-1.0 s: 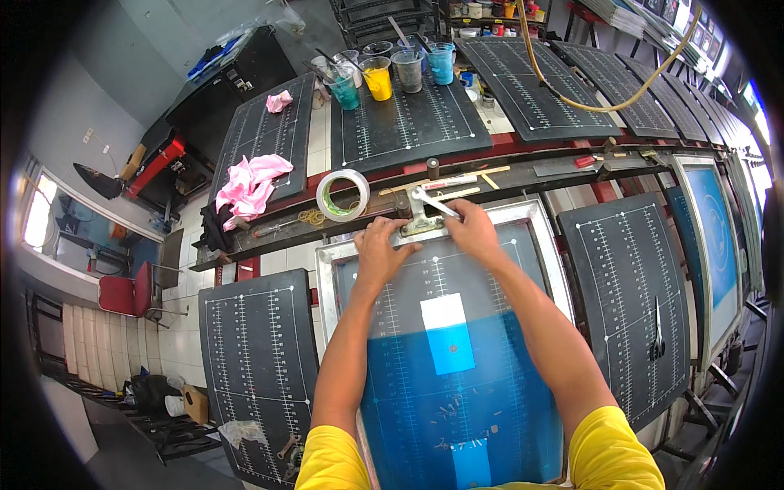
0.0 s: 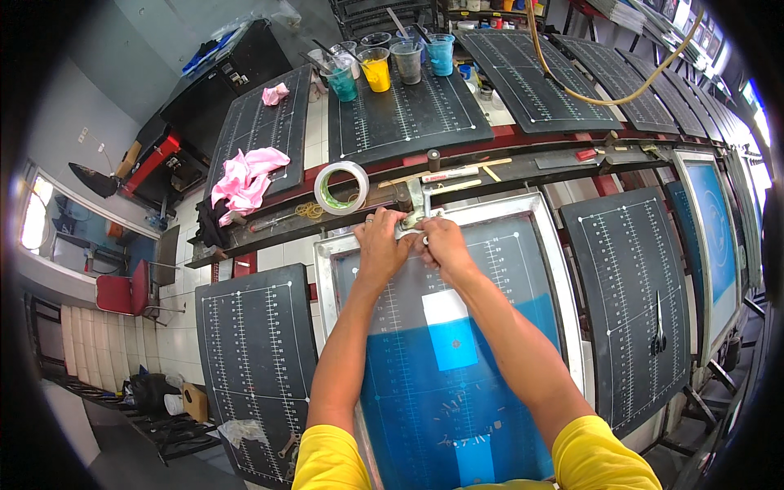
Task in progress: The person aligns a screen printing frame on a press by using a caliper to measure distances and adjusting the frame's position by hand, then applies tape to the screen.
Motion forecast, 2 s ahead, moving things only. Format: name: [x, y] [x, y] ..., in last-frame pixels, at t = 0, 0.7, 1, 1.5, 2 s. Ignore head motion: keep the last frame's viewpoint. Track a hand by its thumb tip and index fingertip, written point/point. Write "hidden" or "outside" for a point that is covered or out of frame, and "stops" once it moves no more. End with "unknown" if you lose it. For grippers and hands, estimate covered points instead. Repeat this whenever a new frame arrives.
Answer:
small silver wrench: [424, 235] [456, 195] [438, 206] [438, 211] [436, 214]
right hand: [426, 221]/[416, 228] [457, 210]/[462, 206] [447, 218]/[450, 209] stops

